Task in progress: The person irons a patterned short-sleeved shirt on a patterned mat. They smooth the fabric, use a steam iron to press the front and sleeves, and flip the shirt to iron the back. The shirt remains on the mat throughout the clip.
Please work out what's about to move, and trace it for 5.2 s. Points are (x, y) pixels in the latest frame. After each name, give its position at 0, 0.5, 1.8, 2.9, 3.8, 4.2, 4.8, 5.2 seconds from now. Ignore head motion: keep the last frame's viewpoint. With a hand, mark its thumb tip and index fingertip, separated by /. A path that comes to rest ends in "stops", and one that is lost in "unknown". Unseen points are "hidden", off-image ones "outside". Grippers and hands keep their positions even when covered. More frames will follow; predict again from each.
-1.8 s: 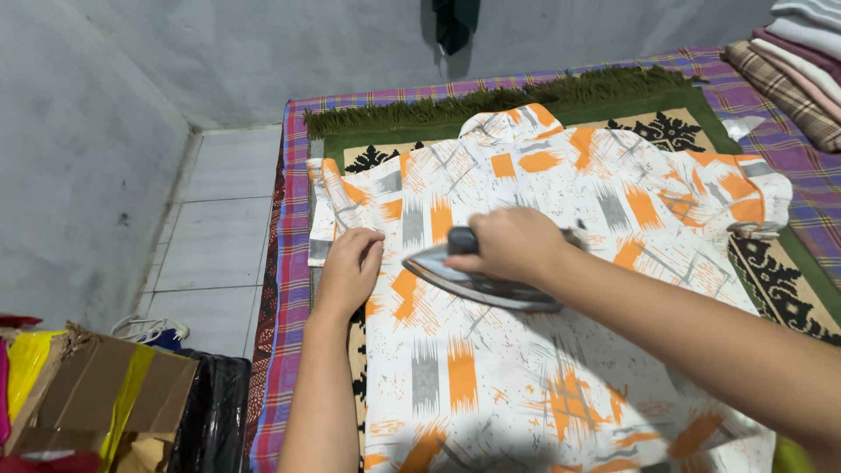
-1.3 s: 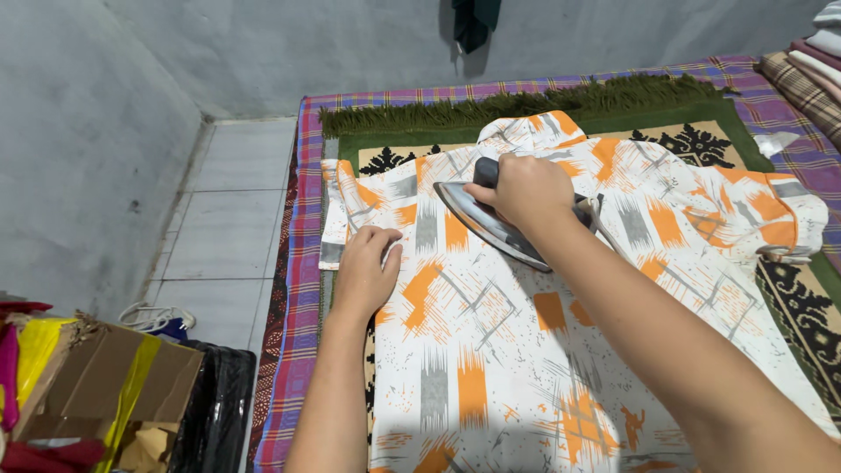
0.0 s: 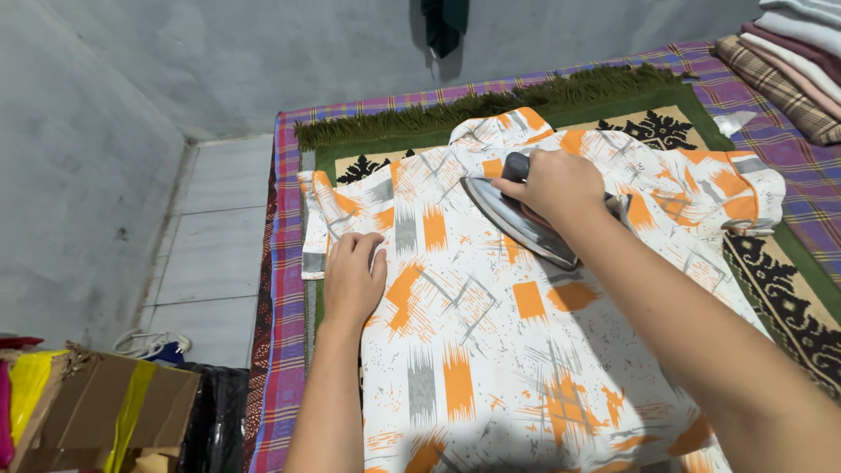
clothes iron: (536, 214) (577, 233) (596, 221) (611, 180) (622, 225) (619, 200) (638, 231) (684, 296)
left hand: (382, 253)/(380, 239) (383, 251)/(380, 234) (493, 238)/(470, 205) stops
right hand: (492, 191)/(542, 184) (533, 206)/(584, 199) (554, 193)/(602, 187) (582, 138)/(621, 145) (591, 187)/(639, 190) (587, 163)/(635, 166) (603, 196)/(658, 198) (643, 270)/(699, 265)

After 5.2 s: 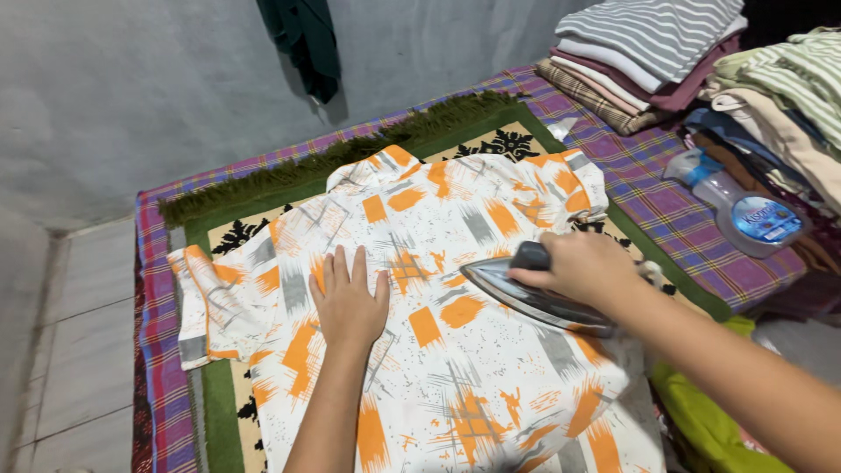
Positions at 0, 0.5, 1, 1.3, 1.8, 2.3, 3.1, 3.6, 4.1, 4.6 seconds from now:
clothes iron: (549, 288) (674, 256) (700, 243) (700, 243) (700, 243) (700, 243) (700, 243) (700, 243) (672, 249) (548, 265)
white shirt with orange and grey pattern: (435, 319) (435, 319) (430, 321) (426, 316) (328, 394) (350, 410) stops
left hand: (384, 274)/(359, 248) (378, 300)/(354, 270) (286, 427)/(235, 409) (266, 419)/(246, 386) (220, 369)/(210, 352) (433, 256)/(424, 235) (418, 236)/(408, 224) (420, 237)/(411, 228) (422, 235)/(412, 232) (418, 237)/(411, 237)
right hand: (512, 274)/(555, 259) (633, 235)/(685, 219) (604, 316)/(633, 305) (588, 306)/(604, 307) (559, 411)/(550, 406) (535, 232)/(552, 228) (560, 290)/(575, 299) (629, 231)/(650, 234) (645, 220)/(680, 213) (506, 247)/(547, 235)

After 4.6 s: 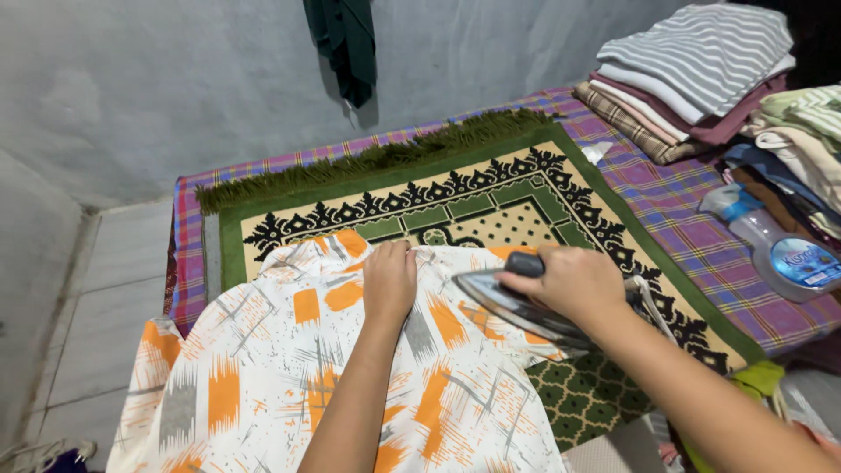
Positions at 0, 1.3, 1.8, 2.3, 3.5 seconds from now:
clothes iron: (539, 302) (543, 300) (527, 285) (541, 275) (610, 280)
left hand: (413, 252)/(407, 251) (407, 254)/(409, 252) (406, 257)/(410, 259) (404, 259)/(408, 261) (396, 279)/(393, 266)
right hand: (497, 277)/(545, 269) (501, 284)/(544, 274) (491, 267)/(534, 261) (501, 246)/(546, 250) (580, 242)/(632, 251)

